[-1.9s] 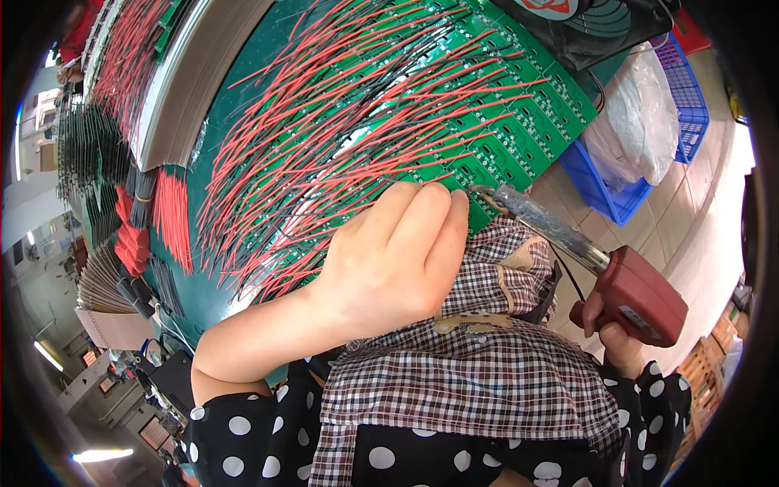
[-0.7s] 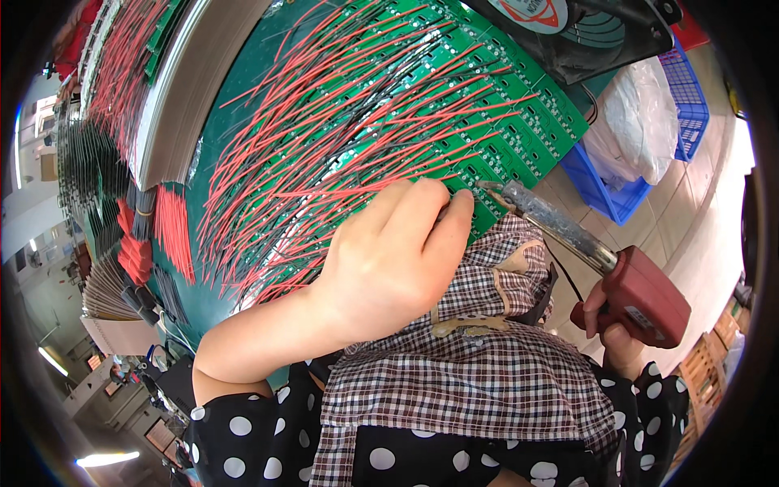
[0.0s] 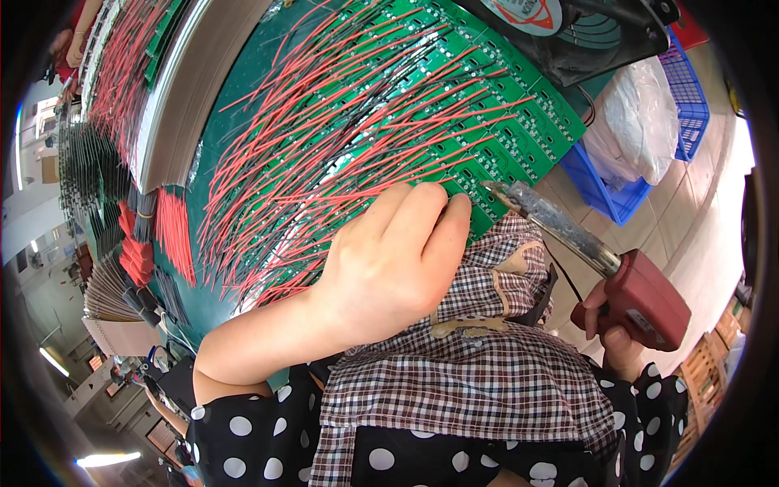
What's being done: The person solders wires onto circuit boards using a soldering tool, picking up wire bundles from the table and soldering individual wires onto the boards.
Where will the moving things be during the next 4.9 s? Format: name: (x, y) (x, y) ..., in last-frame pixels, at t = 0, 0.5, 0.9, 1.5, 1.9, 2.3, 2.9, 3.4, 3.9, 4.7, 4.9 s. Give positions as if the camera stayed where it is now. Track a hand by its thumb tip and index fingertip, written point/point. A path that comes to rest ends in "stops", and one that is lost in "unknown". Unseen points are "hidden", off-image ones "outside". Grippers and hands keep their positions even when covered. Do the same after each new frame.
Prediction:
red soldering gun: (633, 286) (641, 278) (633, 287) (637, 283) (640, 282) (643, 279) (649, 276) (646, 276) (643, 282) (645, 283) (651, 279)
left hand: (434, 230)/(460, 201) (451, 217)/(480, 185) (448, 215)/(479, 185) (447, 214)/(475, 184) (451, 217)/(479, 186) (448, 216)/(478, 190) (442, 223)/(472, 197) (445, 223)/(473, 195) (457, 211)/(486, 182) (452, 213)/(479, 188) (464, 198)/(485, 179)
right hand: (613, 338)/(596, 273) (623, 332)/(599, 278) (583, 340)/(593, 277) (617, 335)/(595, 294) (613, 340)/(600, 283) (625, 333)/(605, 264) (630, 332)/(605, 277) (628, 333)/(607, 273) (626, 338)/(602, 279) (621, 340)/(608, 268) (628, 337)/(610, 271)

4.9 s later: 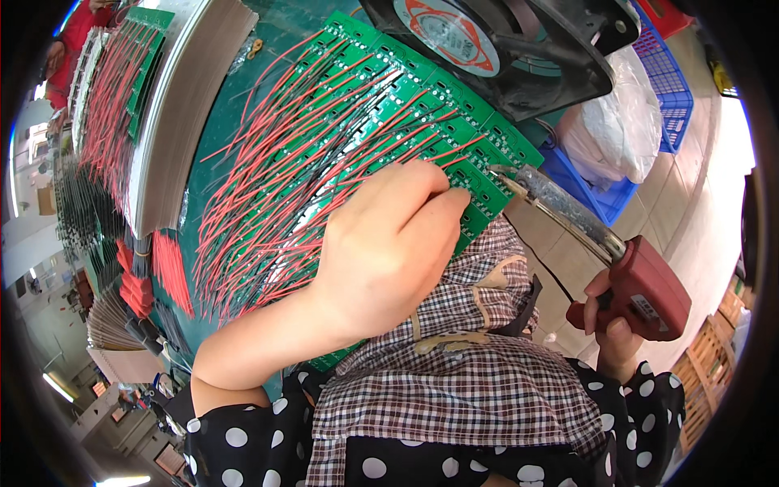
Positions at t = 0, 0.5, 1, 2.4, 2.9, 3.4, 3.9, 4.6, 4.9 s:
left hand: (441, 212)/(458, 193) (447, 208)/(468, 187) (447, 207)/(468, 188) (471, 170)/(469, 163) (467, 177)/(459, 173) unknown
right hand: (615, 331)/(595, 269) (607, 339)/(586, 293) (606, 338)/(591, 273) (612, 327)/(600, 261) (605, 328)/(591, 262) (608, 330)/(601, 259) (607, 329)/(598, 265) (728, 234)/(742, 178) (661, 30)/(656, 5)

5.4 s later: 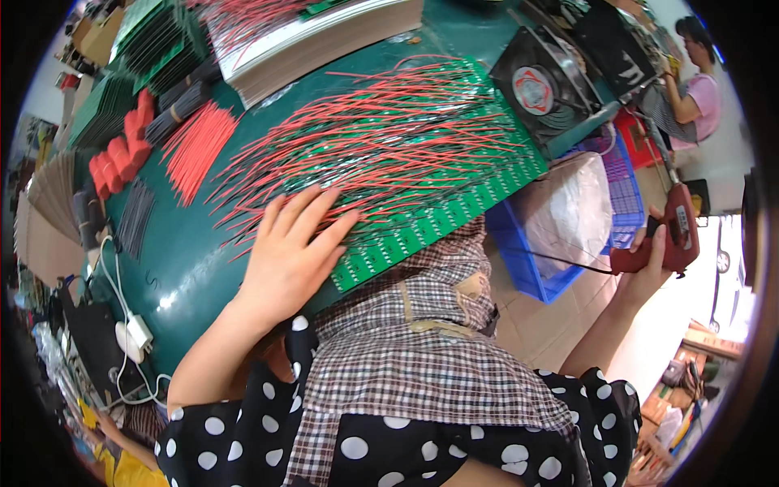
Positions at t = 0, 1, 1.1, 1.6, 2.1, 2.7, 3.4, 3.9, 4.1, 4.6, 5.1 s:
red soldering gun: (679, 213) (669, 246) (668, 238) (666, 233) (668, 246) (668, 250) (669, 255) (621, 274) (617, 280) (653, 239) (497, 192)
small bunch of red wires: hidden hidden hidden (187, 153) (196, 140) (200, 133) (160, 153) (145, 206) (147, 207) (298, 224) (420, 241)
left hand: (329, 254)/(350, 217) (370, 133)/(369, 120) (176, 101)/(173, 92) (189, 148)/(187, 141) (209, 132)/(205, 129) (211, 143)/(210, 121) (152, 111)/(161, 106) (116, 175)/(118, 168) (116, 179)/(127, 171) (312, 184)/(332, 208) (422, 247)/(420, 245)
right hand: (660, 228)/(670, 210) (634, 237)/(646, 225) (634, 234)/(647, 220) (645, 242)/(658, 225) (654, 255)/(661, 241) (654, 261)/(656, 247) (653, 258)/(656, 249) (628, 269)/(635, 254) (636, 271)/(642, 256) (636, 269)/(637, 238) (530, 216)/(460, 190)

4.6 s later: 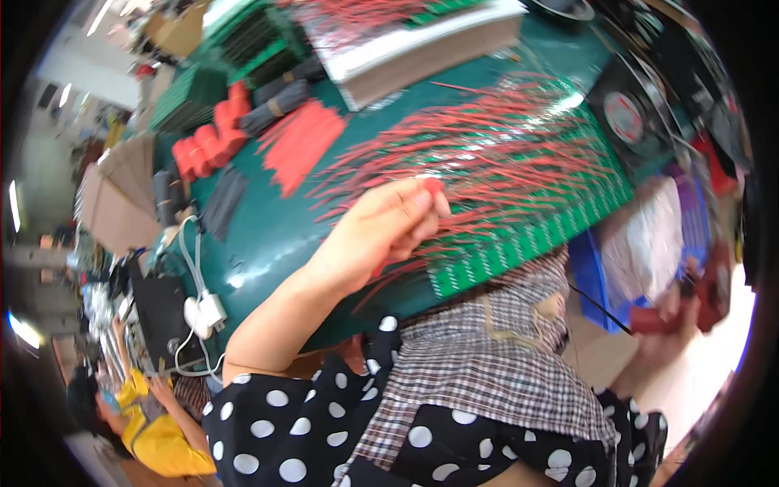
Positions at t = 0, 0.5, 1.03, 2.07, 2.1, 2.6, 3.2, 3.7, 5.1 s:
red soldering gun: (716, 270) (588, 211) (583, 215) (612, 347) (609, 346) (591, 336) (585, 338) (582, 335) (581, 331)
small bunch of red wires: (408, 225) (514, 253) (482, 288) (392, 299) (391, 303) (349, 309) (345, 311) stops
left hand: (426, 189)/(441, 214) (517, 259)/(514, 256) (522, 270)/(523, 272) (424, 300)/(439, 285) (429, 308)/(442, 291) (419, 303)/(424, 287) stops
right hand: (698, 300)/(702, 268) (614, 237)/(555, 207) (610, 247)/(555, 223) (557, 368)/(566, 346) (556, 370)/(564, 348) (555, 386)/(561, 350) (556, 387)/(566, 339) (559, 380)/(564, 329) (561, 377)/(562, 320)

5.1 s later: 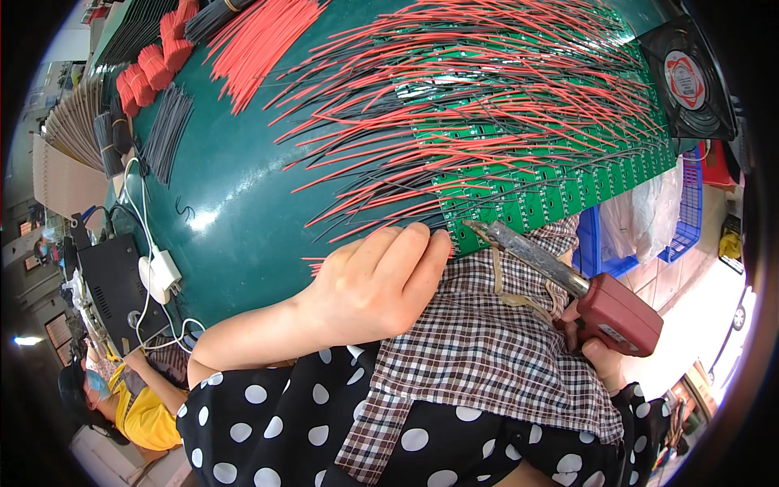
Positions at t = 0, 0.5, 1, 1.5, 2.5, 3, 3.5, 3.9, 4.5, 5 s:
red soldering gun: (604, 304) (597, 307) (601, 305) (600, 305) (606, 304) (606, 309) (620, 300) (614, 303) (609, 303) (617, 305)
small bunch of red wires: (318, 265) (318, 265) (317, 265) (317, 265) (335, 261) (336, 262) (346, 245) (352, 265) stops
right hand: (582, 357)/(580, 284) (570, 361)/(576, 299) (576, 356)/(573, 293) (576, 357)/(574, 295) (588, 356)/(577, 294) (573, 360)/(583, 301) (606, 345)/(582, 303) (593, 356)/(585, 304) (588, 355)/(585, 295) (602, 352)/(584, 307)

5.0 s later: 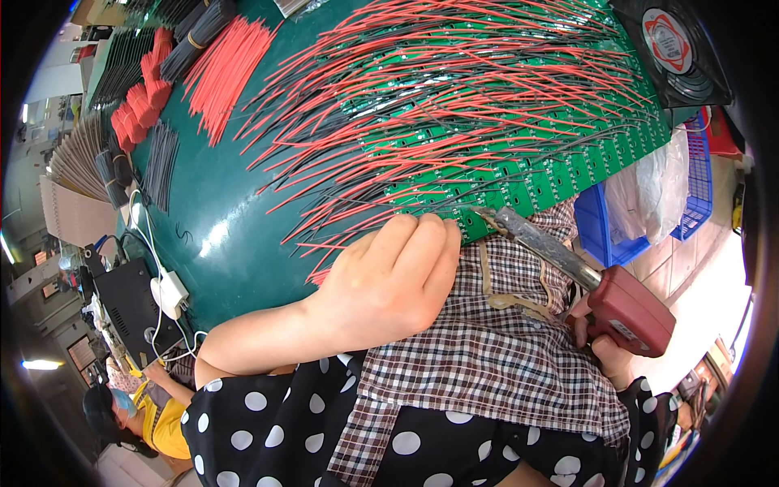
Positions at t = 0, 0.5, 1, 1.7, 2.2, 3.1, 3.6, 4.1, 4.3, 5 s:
red soldering gun: (615, 298) (620, 294) (609, 304) (615, 303) (623, 298) (612, 305) (631, 299) (635, 298) stops
small bunch of red wires: (321, 278) (334, 263) (334, 263) (335, 269) (331, 262) (350, 259) (347, 260) (367, 241) (490, 187) (477, 214)
left hand: (427, 252)/(444, 225) (441, 251)/(462, 215) (441, 245)/(465, 215) (444, 240)/(464, 211) (441, 246)/(465, 212) (459, 241)/(482, 208) (458, 237)/(480, 209) (477, 229)/(504, 207) (461, 201)/(492, 176) (462, 218)/(476, 206)
right hand: (598, 350)/(581, 301) (604, 344)/(580, 306) (580, 352)/(586, 293) (586, 358)/(587, 287) (604, 347)/(585, 295) (579, 356)/(593, 295) (615, 347)/(602, 286) (616, 346)/(596, 296) (617, 343)/(597, 299) (619, 346)/(601, 301)

